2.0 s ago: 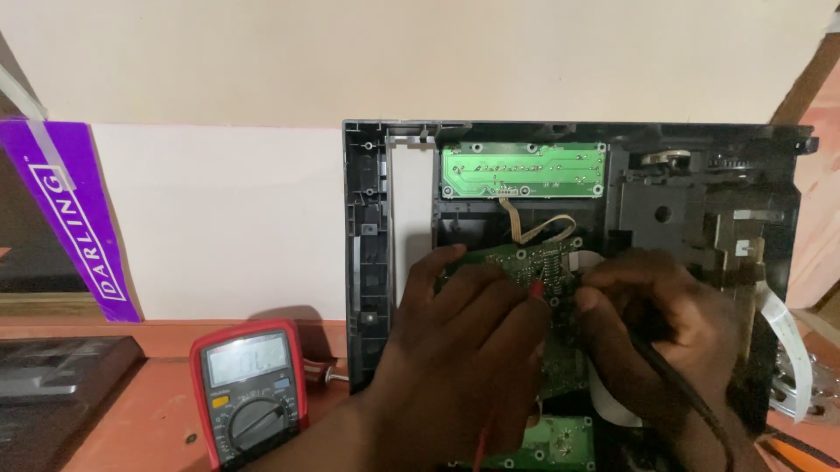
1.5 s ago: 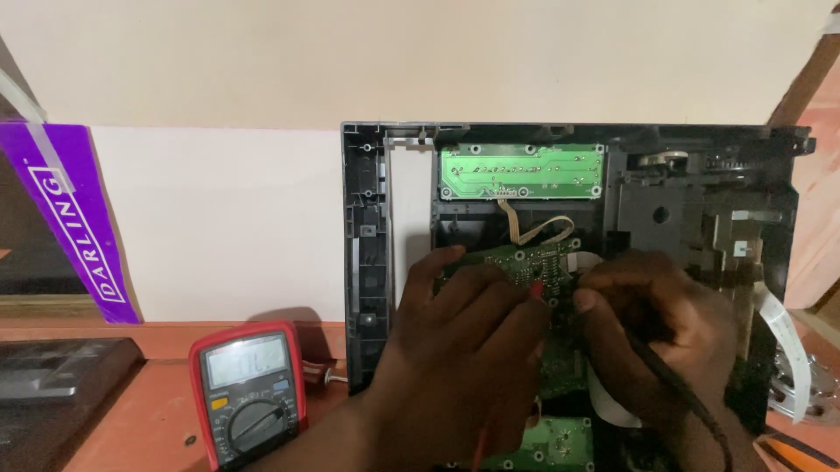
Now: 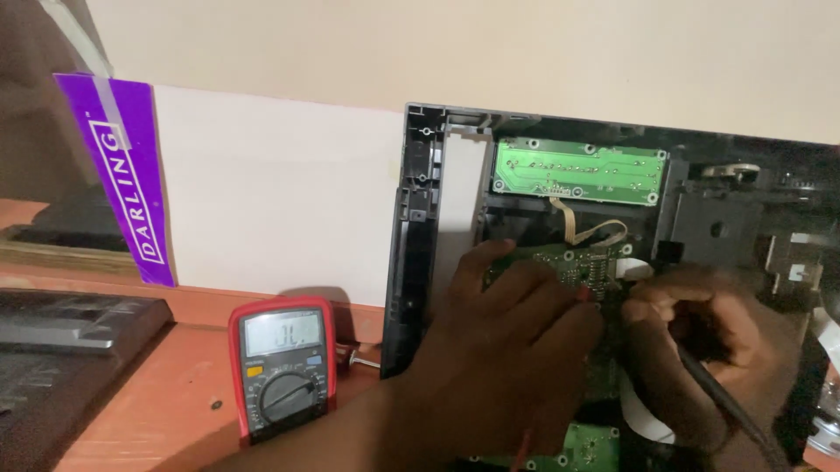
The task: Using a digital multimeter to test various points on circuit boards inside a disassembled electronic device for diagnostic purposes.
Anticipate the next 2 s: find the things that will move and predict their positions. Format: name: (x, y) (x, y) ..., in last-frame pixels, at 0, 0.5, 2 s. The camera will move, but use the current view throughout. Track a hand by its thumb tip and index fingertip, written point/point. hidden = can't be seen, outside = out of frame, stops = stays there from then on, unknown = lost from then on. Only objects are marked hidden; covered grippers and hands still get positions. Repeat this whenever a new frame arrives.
left hand: (564, 357)/(581, 331) (577, 351)/(592, 316) (569, 350)/(584, 340)

